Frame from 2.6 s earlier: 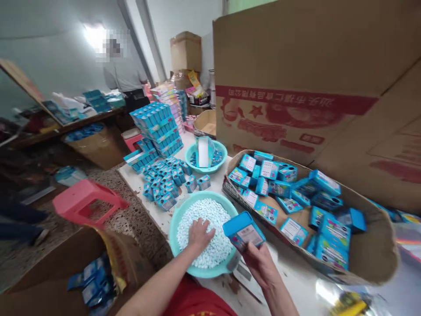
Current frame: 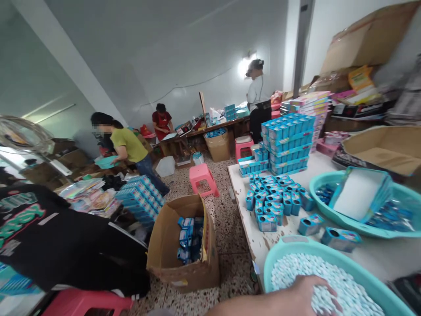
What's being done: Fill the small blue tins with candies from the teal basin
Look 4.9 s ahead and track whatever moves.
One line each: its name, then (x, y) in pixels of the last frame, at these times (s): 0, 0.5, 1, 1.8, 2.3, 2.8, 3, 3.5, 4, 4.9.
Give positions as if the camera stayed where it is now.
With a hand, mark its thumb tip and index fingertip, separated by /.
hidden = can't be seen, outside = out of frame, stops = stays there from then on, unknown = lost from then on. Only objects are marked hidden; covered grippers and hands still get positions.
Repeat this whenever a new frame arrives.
left hand: (333, 287)/(332, 294) (333, 290)/(333, 298) (345, 271)/(343, 284) (376, 274)/(368, 286) (383, 276)/(377, 291) (376, 270)/(384, 287) (389, 280)/(391, 293) (340, 270)/(337, 267) (357, 305)/(345, 304) (377, 273)/(366, 283)

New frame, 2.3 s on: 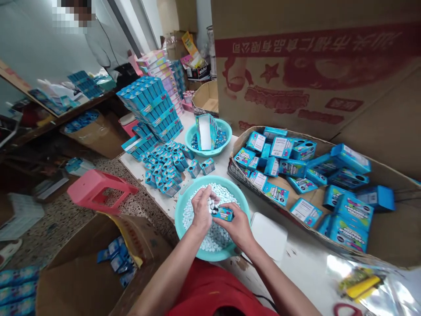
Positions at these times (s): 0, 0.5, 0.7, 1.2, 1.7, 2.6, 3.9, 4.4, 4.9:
small blue tin: (224, 213) (224, 214) (222, 215) (239, 216) (234, 210) (223, 214) (225, 215) (280, 233) (276, 236)
left hand: (210, 186)/(212, 195) (207, 186)/(214, 191) (211, 187)/(216, 192) (208, 192)/(208, 190) (219, 203)/(215, 207) (209, 186)/(209, 195) (215, 187)/(214, 196) (206, 211)/(200, 203) (221, 207)/(219, 207)
right hand: (214, 215)/(219, 208) (214, 215)/(219, 207) (214, 216)/(217, 208) (229, 218)/(234, 208) (227, 210)/(232, 203) (217, 218)/(219, 209) (221, 218)/(223, 209) (277, 234)/(283, 227) (314, 207)/(319, 200)

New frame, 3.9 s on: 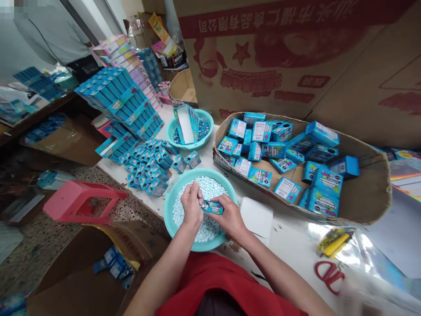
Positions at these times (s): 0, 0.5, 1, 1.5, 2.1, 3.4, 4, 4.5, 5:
small blue tin: (212, 207) (265, 215) (262, 219) stops
small blue tin: (261, 177) (261, 177) (261, 177) (262, 171) (239, 199) (209, 209) (210, 208) (214, 208) (214, 204)
left hand: (198, 181)/(199, 191) (195, 206)/(188, 199) (210, 200)/(208, 200) (200, 199)/(199, 201) (195, 196)/(196, 199) (191, 183)/(193, 189) (192, 184)/(193, 189) (196, 183)/(198, 187) (198, 183)/(201, 186)
right hand: (209, 211)/(210, 202) (260, 217)/(266, 209) (292, 186)/(296, 179) (258, 174)/(261, 165) (248, 191)/(232, 192) (202, 216)/(203, 203) (198, 214)/(206, 197) (203, 212)/(212, 198) (203, 208)/(212, 194)

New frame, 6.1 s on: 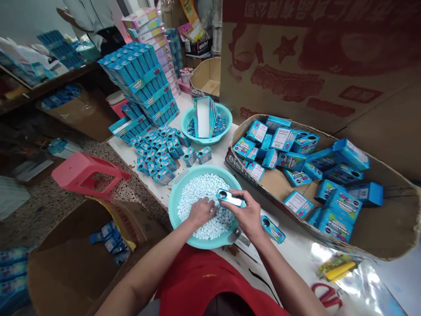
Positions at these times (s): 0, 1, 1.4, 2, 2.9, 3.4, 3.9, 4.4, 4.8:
small blue tin: (272, 229) (272, 229) (272, 229) (272, 229) (272, 229) (272, 229) (272, 227) (275, 225) (253, 214)
small blue tin: (231, 198) (218, 207) (218, 205) (219, 208) (314, 246) (299, 260) (300, 264) stops
left hand: (216, 207)/(214, 206) (205, 178)/(204, 182) (208, 177)/(208, 183) (210, 178)/(210, 186) (207, 195)/(205, 197) (221, 199)/(217, 201) (267, 213)/(262, 216) (248, 200)/(247, 205) (233, 212)/(239, 198)
right hand: (225, 201)/(232, 195) (210, 211)/(218, 201) (209, 206)/(217, 199) (211, 208)/(217, 202) (312, 250)/(329, 245) (303, 261)/(312, 261) (270, 228)/(272, 222) (275, 230)/(279, 222) (256, 221)/(261, 210)

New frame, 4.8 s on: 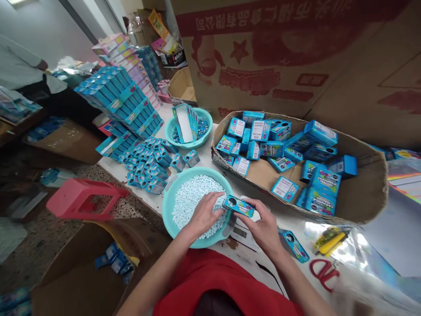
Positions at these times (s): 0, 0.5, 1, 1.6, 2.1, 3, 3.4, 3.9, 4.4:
small blue tin: (238, 206) (263, 214) (262, 212) (263, 212) (214, 185) (169, 171) (167, 170) hidden hidden
small blue tin: (294, 246) (294, 246) (294, 246) (294, 246) (294, 246) (294, 246) (291, 242) (287, 238) (272, 217)
left hand: (221, 209)/(225, 194) (203, 215)/(206, 212) (214, 202)/(217, 201) (256, 208)/(259, 197) (210, 190)/(207, 181) (169, 172)/(164, 172) (167, 172)/(163, 171) (178, 160)/(172, 159) (187, 166)/(184, 162)
right hand: (239, 212)/(243, 202) (263, 216)/(270, 209) (268, 247)/(271, 241) (270, 248)/(271, 243) (257, 236)/(258, 228) (239, 211)/(235, 210) (242, 219)/(243, 213) (278, 236)/(297, 228) (265, 217)/(271, 211)

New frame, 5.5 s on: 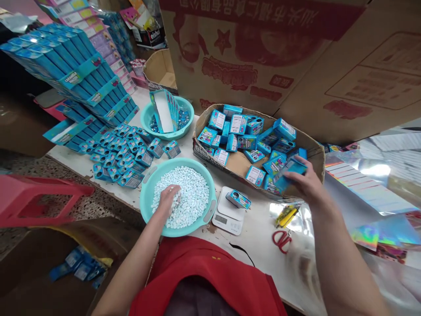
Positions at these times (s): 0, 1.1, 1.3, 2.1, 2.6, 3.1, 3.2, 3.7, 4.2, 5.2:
small blue tin: (291, 171) (196, 192) (192, 193) (199, 186) (188, 198) (188, 196) (187, 196) (188, 196) (197, 191) (189, 196)
left hand: (180, 187)/(179, 189) (175, 188)/(177, 191) (180, 185)/(182, 190) (169, 181)/(171, 188) (167, 174)/(169, 180) (166, 173)/(168, 182) (167, 172)/(168, 181) (170, 173)/(173, 181) (176, 190)/(176, 191) (170, 175)/(168, 179)
right hand: (281, 171)/(288, 160) (192, 191)/(192, 184) (179, 208)/(191, 181) (193, 188)/(198, 181) (182, 201)/(185, 193) (181, 200)/(184, 191) (181, 200)/(184, 191) (182, 199)/(184, 190) (194, 194)/(198, 186) (184, 198)/(188, 191)

